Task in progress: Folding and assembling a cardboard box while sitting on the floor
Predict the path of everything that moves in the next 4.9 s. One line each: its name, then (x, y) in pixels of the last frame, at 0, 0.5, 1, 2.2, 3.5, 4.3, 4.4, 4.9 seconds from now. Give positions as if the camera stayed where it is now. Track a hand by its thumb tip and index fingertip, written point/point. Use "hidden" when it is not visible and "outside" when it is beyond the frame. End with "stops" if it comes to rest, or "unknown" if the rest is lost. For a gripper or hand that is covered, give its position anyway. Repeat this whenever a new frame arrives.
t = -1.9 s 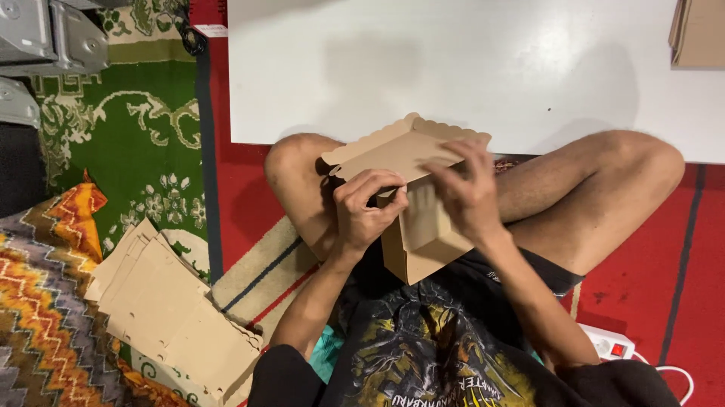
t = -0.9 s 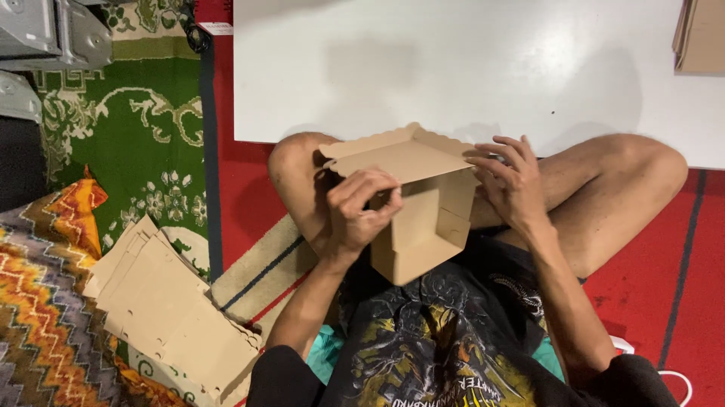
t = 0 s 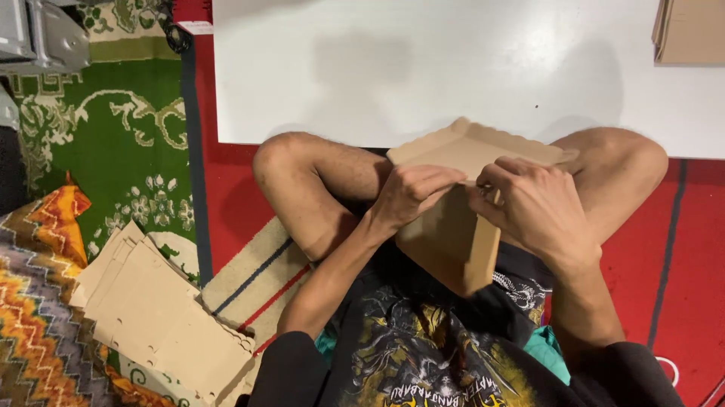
brown cardboard box with scalloped lid: (455, 203) (451, 200) (468, 202) (460, 203) (439, 186) (453, 187) (457, 177) (454, 160)
left hand: (453, 184)/(464, 177) (459, 185)/(469, 179) (408, 160)/(410, 157) (459, 187)/(469, 182) (388, 157)/(396, 147) (436, 168)/(447, 159) (436, 160)/(446, 153) (469, 145)/(478, 135)
right hand: (474, 191)/(492, 191) (472, 202)/(480, 194) (489, 194)/(502, 189) (476, 202)/(485, 195) (478, 176)/(478, 165) (489, 174)/(486, 170) (488, 162)/(484, 158) (486, 147)/(482, 139)

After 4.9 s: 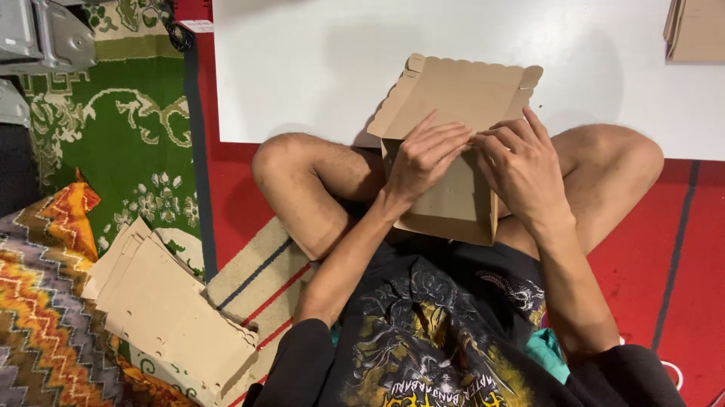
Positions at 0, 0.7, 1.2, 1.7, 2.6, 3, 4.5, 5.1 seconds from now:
brown cardboard box with scalloped lid: (450, 162) (443, 213) (424, 226) (430, 226) (429, 219) (431, 224) stops
left hand: (465, 147)/(474, 137) (441, 167)/(444, 156) (448, 178)/(456, 171) (450, 180)/(457, 178) (403, 172)/(408, 167) (426, 179)/(430, 172) (441, 186)/(448, 184) (446, 187)/(455, 184)
right hand: (483, 149)/(478, 141) (491, 168)/(485, 160) (464, 190)/(465, 177) (467, 188)/(467, 180) (476, 180)/(471, 173) (474, 187)/(470, 178) (456, 198)/(462, 188) (461, 202)/(466, 189)

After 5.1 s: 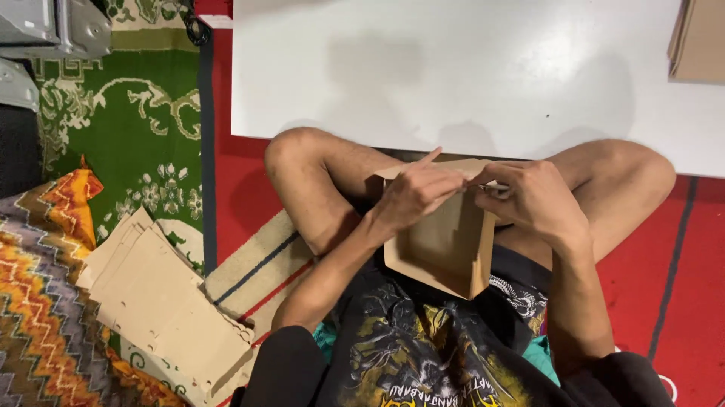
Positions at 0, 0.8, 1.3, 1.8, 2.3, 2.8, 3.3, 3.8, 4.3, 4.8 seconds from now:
brown cardboard box with scalloped lid: (441, 228) (434, 228) (438, 228) (443, 228) (443, 228) (442, 226) (445, 225) (437, 210) (448, 210) (450, 192)
left hand: (458, 189)/(467, 186) (400, 185)/(407, 180) (394, 186)/(400, 179) (397, 186)/(404, 182) (398, 183)/(397, 183) (398, 182)/(399, 179) (397, 184)/(401, 180) (424, 190)/(422, 190) (428, 192)/(421, 195) (415, 168)/(416, 169)
right hand: (476, 202)/(480, 190) (469, 211)/(477, 203) (474, 205)/(481, 197) (479, 205)/(485, 198) (485, 207)/(489, 201) (480, 204)/(487, 199) (491, 199)/(490, 194) (456, 199)/(451, 187) (497, 177)/(490, 159) (511, 164)/(498, 146)

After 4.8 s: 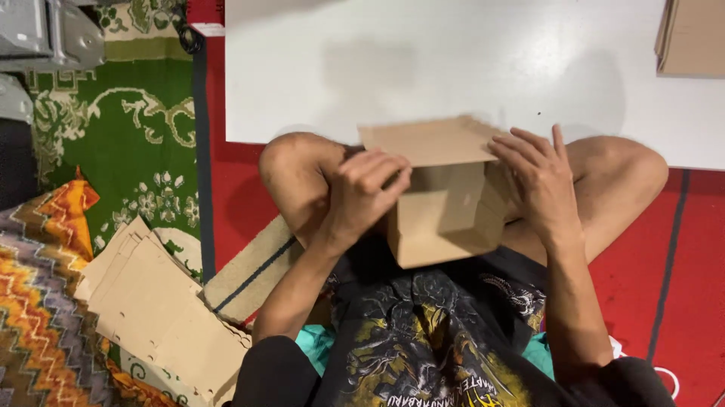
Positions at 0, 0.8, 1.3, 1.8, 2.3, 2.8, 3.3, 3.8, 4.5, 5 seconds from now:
brown cardboard box with scalloped lid: (442, 192) (432, 150) (441, 202) (443, 226) (463, 222) (436, 222) (431, 216) (434, 217) (441, 219) (446, 219)
left hand: (406, 170)/(407, 171) (391, 111)/(395, 106) (400, 165)/(397, 161) (412, 193)/(411, 193) (425, 180)/(428, 176) (407, 178)/(408, 177) (425, 182)/(431, 181) (400, 175)/(396, 173) (450, 184)/(460, 183) (406, 177)/(410, 173)
right hand: (502, 163)/(488, 146) (490, 111)/(480, 105) (492, 163)/(482, 155) (469, 198)/(464, 196) (485, 183)/(482, 177) (433, 184)/(429, 172) (480, 183)/(479, 174) (481, 179)/(476, 170) (484, 186)/(478, 180) (453, 187)/(452, 174)

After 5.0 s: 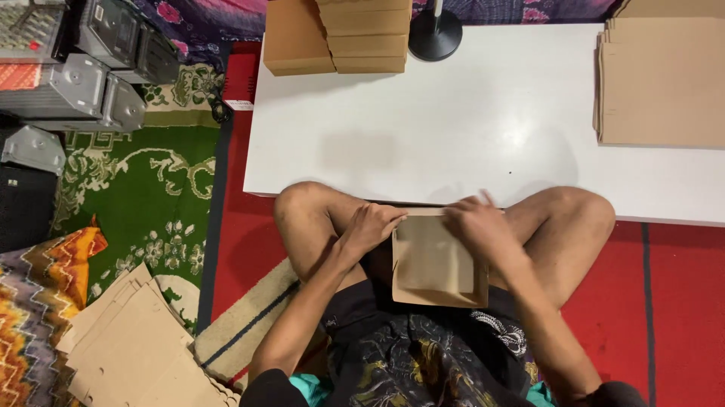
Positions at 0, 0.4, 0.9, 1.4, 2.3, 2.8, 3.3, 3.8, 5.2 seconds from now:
brown cardboard box with scalloped lid: (438, 257) (429, 257) (438, 257) (426, 257) stops
left hand: (402, 218)/(405, 216) (393, 216)/(398, 211) (400, 218)/(401, 218) (388, 220)/(387, 221) (387, 222)/(385, 226) (427, 225)/(435, 226) (394, 216)/(385, 223) (440, 230)/(448, 228) (391, 222)/(392, 222)
right hand: (443, 228)/(441, 217) (470, 229)/(464, 221) (479, 224)/(473, 218) (471, 229)/(463, 218) (434, 227)/(430, 218) (475, 228)/(459, 217) (416, 228)/(412, 218) (466, 229)/(460, 220) (425, 226)/(421, 222)

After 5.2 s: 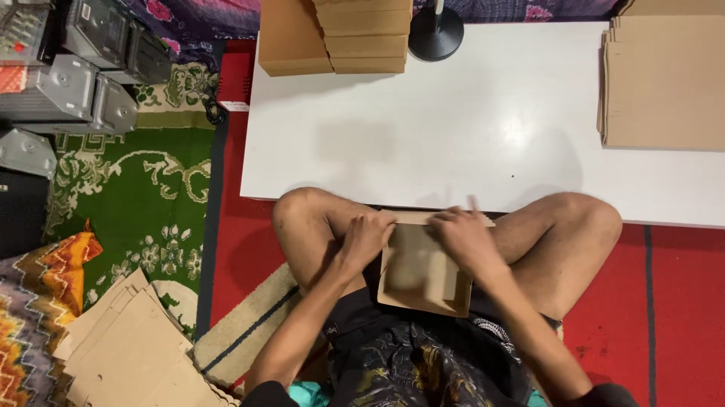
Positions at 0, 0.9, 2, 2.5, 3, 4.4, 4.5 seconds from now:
left hand: (394, 228)/(394, 228) (390, 223)/(389, 229) (422, 228)/(428, 224) (420, 225)/(426, 219) (422, 228)/(425, 223) (417, 225)/(423, 221) (400, 229)/(407, 225)
right hand: (429, 234)/(425, 229) (473, 231)/(463, 224) (435, 230)/(430, 222) (436, 229)/(430, 224) (436, 231)/(433, 224) (426, 230)/(424, 222) (442, 230)/(439, 221)

